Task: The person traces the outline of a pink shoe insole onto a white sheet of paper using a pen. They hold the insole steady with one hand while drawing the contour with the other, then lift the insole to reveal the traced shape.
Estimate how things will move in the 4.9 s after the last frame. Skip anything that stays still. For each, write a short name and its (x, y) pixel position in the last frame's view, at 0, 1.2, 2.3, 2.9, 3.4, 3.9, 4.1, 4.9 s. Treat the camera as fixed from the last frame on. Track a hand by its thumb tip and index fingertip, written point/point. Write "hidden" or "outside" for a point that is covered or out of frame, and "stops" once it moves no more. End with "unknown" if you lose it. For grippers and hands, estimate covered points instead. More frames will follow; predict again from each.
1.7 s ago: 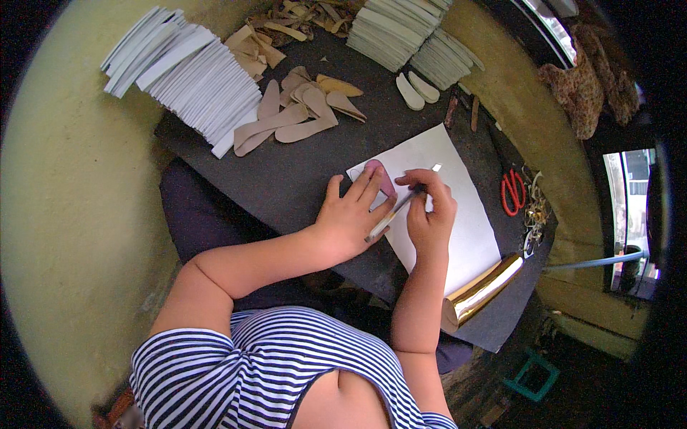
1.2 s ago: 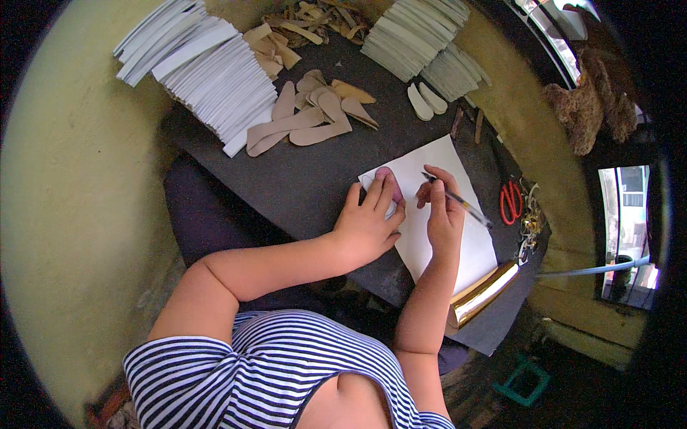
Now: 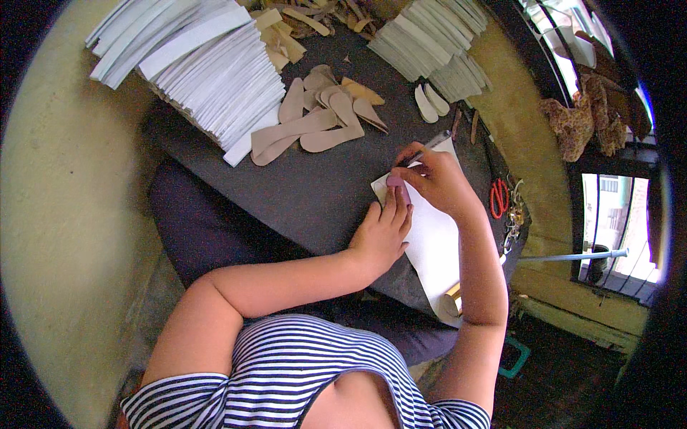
ballpoint pen: (421, 152) (436, 176) (408, 165) (402, 171) (404, 170) (410, 172) (414, 171) (417, 168)
left hand: (403, 243)/(408, 203) (392, 243)/(397, 207) (397, 246)/(400, 212) (399, 245)/(400, 213) (398, 246)/(399, 214) (398, 245)/(400, 212) (398, 246)/(401, 212) (398, 244)/(394, 200)
right hand: (398, 171)/(400, 163) (409, 172)/(409, 165) (392, 185)/(396, 175) (391, 188)/(394, 179) (392, 190)/(393, 175) (391, 186)/(391, 177) (391, 182)/(392, 175) (391, 180)/(395, 172)

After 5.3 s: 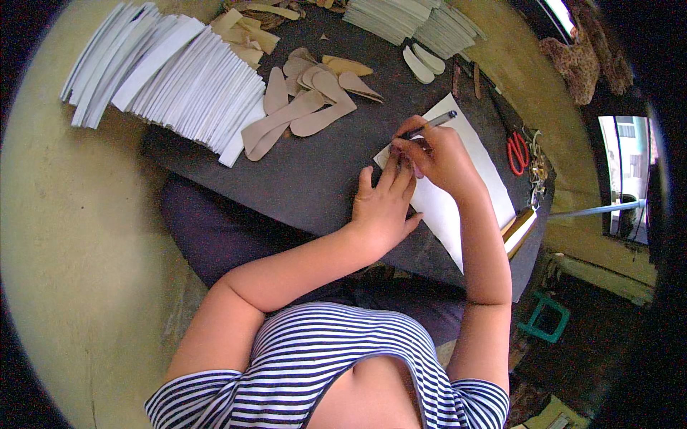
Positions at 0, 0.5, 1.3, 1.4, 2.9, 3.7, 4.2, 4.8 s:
ballpoint pen: (423, 128) (425, 126) (427, 130) (428, 129) (429, 126) (433, 131) (443, 144) (444, 147)
right hand: (398, 146)/(400, 139) (399, 143)/(401, 137) (399, 142)/(403, 133) (400, 141)/(403, 133) (405, 139)/(405, 134) (408, 144)/(410, 140) (418, 155)/(420, 156) (421, 159)/(422, 155)

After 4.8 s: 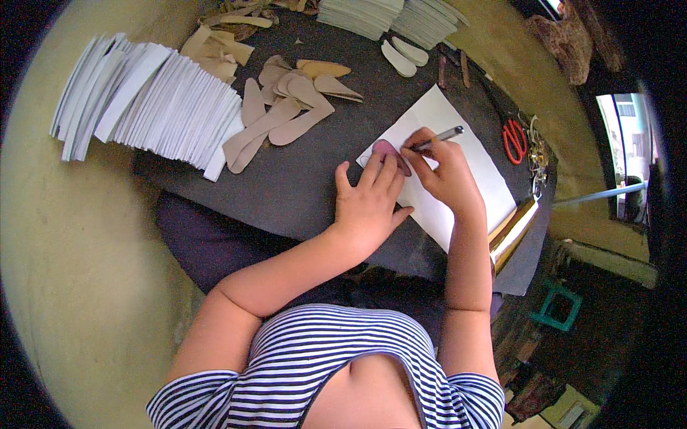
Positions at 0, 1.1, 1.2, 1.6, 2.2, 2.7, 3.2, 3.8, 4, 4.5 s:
ballpoint pen: (432, 142) (439, 155) (441, 159) (440, 169) (445, 177) (451, 177) (445, 186) (444, 188) (444, 186) (447, 180)
left hand: (407, 209)/(395, 168) (399, 215)/(397, 173) (394, 216)/(395, 174) (397, 217)/(397, 177) (395, 218)/(396, 179) (394, 215)/(398, 176) stops
right hand: (409, 156)/(409, 152) (415, 168)/(417, 164) (415, 168)/(417, 164) (415, 173)/(417, 167) (416, 178)/(419, 170) (418, 178)/(421, 172) (412, 183)/(417, 178) (410, 183)/(417, 177) (411, 183)/(417, 177) (414, 179)/(419, 172)

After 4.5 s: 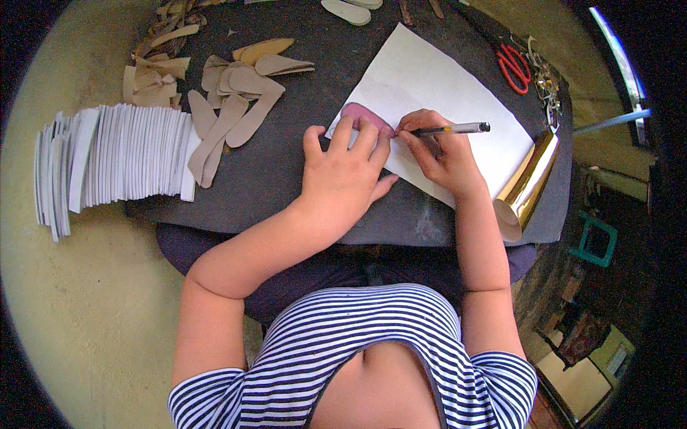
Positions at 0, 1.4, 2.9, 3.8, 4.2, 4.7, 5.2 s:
ballpoint pen: (441, 130) (432, 138) (437, 143) (428, 142) stops
left hand: (387, 179)/(384, 137) (386, 176)/(381, 137) (373, 166)/(379, 130) (362, 154)/(376, 121) (362, 152)/(376, 120) (362, 154)/(374, 120) (354, 140)/(356, 93)
right hand: (403, 137)/(406, 128) (393, 142)/(400, 134) stops

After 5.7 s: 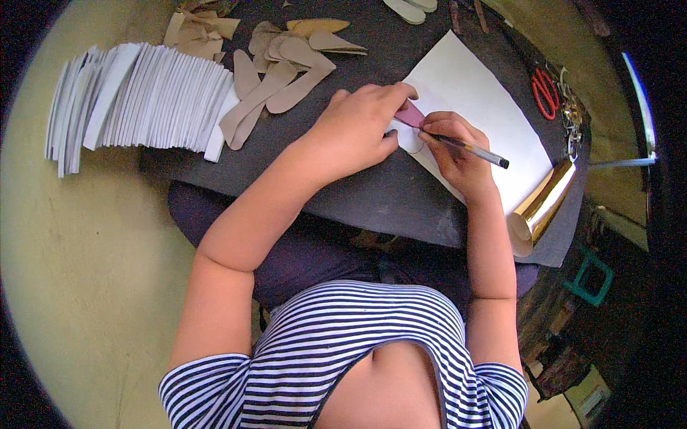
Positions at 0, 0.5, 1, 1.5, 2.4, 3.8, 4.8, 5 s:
ballpoint pen: (462, 145) (461, 148) (460, 154) (460, 156) (450, 160) (463, 153) (516, 140) (512, 138)
left hand: (394, 133)/(406, 97) (395, 137)/(408, 114) (393, 137)/(405, 113) (391, 137)/(405, 112) (392, 138)/(404, 110) (390, 138)/(402, 112) (395, 130)/(405, 100) (395, 128)/(404, 99)
right hand: (420, 138)/(429, 130) (424, 139)/(430, 131) (422, 142)/(425, 131) (423, 145)/(425, 133) (414, 140)/(413, 128) (426, 141)/(431, 132) (473, 121)/(482, 120) (469, 121)/(479, 121)

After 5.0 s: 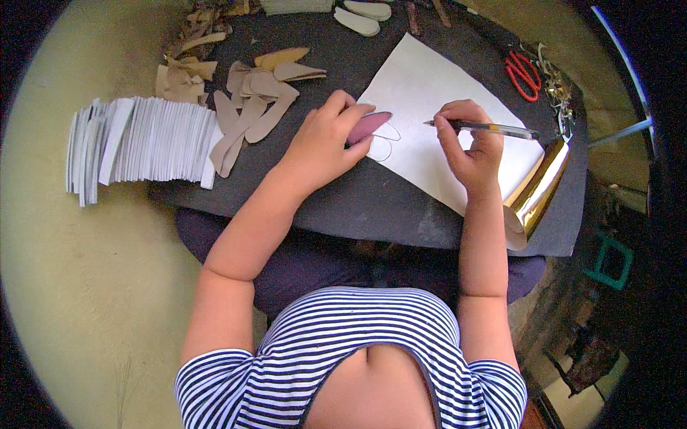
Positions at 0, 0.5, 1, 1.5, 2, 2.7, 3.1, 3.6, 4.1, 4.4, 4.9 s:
pink insole template: (368, 127) (378, 97) (398, 121) (391, 124) (388, 121) stops
ballpoint pen: (481, 128) (474, 130) (472, 105) (452, 88) (434, 133) (411, 133) (412, 132) (411, 131) (412, 130) (411, 130) (421, 125)
left hand: (366, 139)/(370, 111) (386, 99)/(375, 83) (394, 135)/(412, 109) (389, 141)/(396, 109) (352, 129)/(369, 102) (353, 124)/(368, 102) (361, 110)/(366, 100) stops
right hand: (434, 120)/(443, 117) (424, 127)/(437, 125) (456, 107)/(444, 126) (448, 74)/(433, 101) (410, 121)/(413, 104) (402, 146)/(395, 111) (403, 143)/(396, 108) (405, 136)/(397, 107) (403, 135)/(397, 107) (403, 134)/(397, 107) (411, 126)/(404, 100)

